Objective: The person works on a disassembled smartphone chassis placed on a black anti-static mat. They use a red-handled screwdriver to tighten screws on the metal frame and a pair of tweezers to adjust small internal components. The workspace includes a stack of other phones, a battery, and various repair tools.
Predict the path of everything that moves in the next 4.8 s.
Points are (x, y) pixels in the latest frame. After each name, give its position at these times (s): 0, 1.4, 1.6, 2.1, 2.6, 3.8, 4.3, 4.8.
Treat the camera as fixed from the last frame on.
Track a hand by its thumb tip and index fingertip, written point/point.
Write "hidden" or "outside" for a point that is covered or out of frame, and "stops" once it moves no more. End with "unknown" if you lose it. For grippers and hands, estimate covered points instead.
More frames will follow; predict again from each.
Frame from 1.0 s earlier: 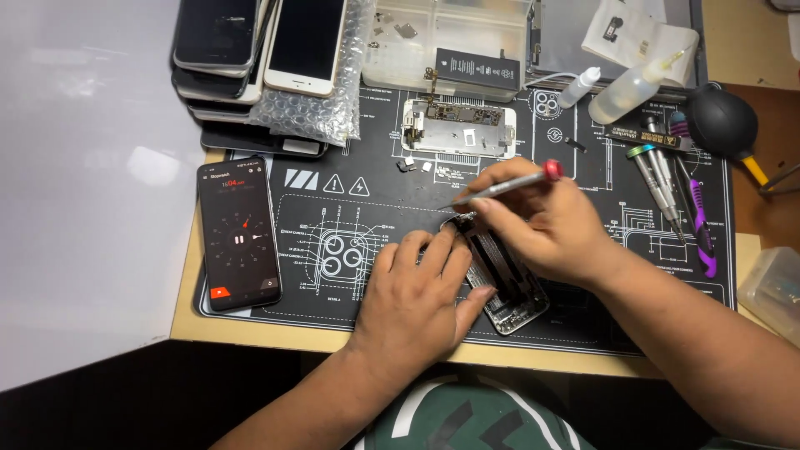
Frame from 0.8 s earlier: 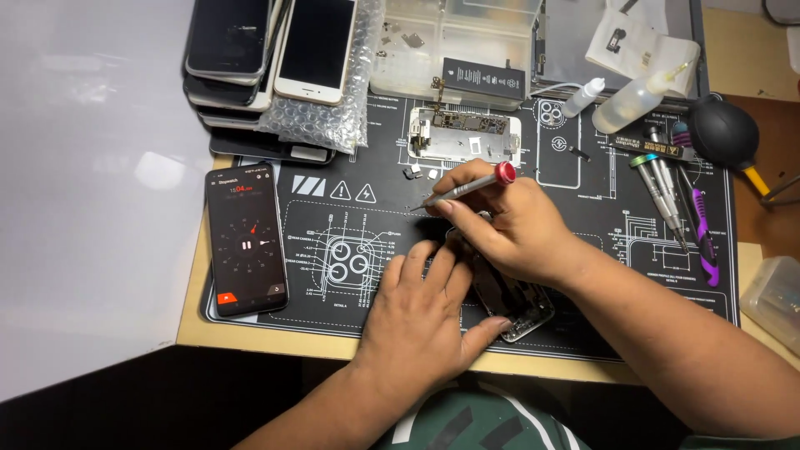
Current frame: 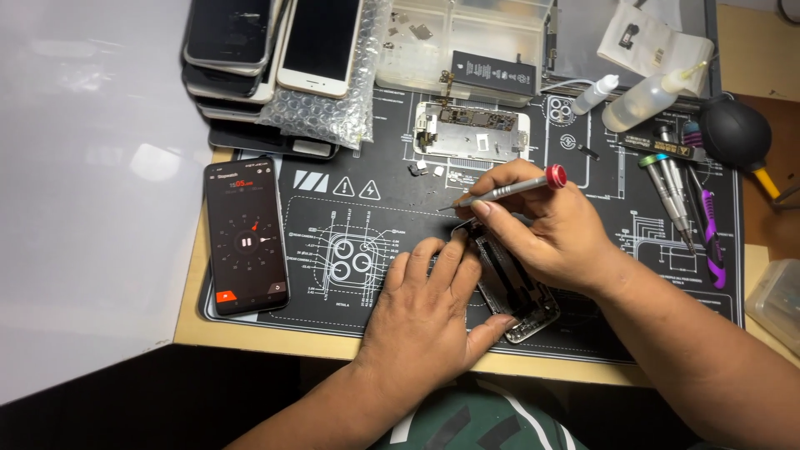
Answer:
silver screwdriver with red cap: (510, 190) (538, 223) (537, 225) (539, 223) (510, 228) (485, 217) (491, 207) (484, 204)
left hand: (513, 316)/(471, 261) (512, 318)/(472, 246) (512, 317)/(472, 244) (512, 318)/(471, 245) (510, 317)/(469, 250) (508, 318)/(472, 246) stops
right hand: (482, 209)/(476, 194) (513, 235)/(504, 224) (511, 238)/(500, 226) (511, 234)/(502, 226) (490, 238)/(492, 220) (488, 227)/(494, 200) (484, 213)/(496, 192) (495, 215)/(494, 181)

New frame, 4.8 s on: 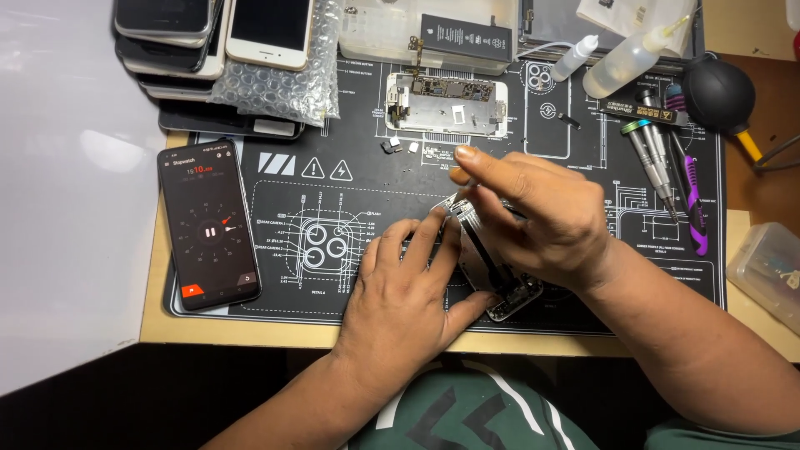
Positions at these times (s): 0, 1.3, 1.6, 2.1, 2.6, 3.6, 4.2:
silver screwdriver with red cap: (460, 179) (459, 162) (437, 174) (444, 179) (453, 179) (531, 194) (529, 194)
left hand: (495, 293)/(455, 222) (492, 295)/(446, 247) (492, 295)/(446, 250) (493, 295)/(446, 238) (494, 296)/(448, 228) (495, 295)/(452, 221) (496, 295)/(452, 219)
right hand: (473, 189)/(468, 153) (433, 178)/(423, 162) (411, 184)/(407, 169) (417, 187)/(409, 174) (425, 188)/(416, 173) (512, 204)/(499, 192) (506, 204)/(494, 191)

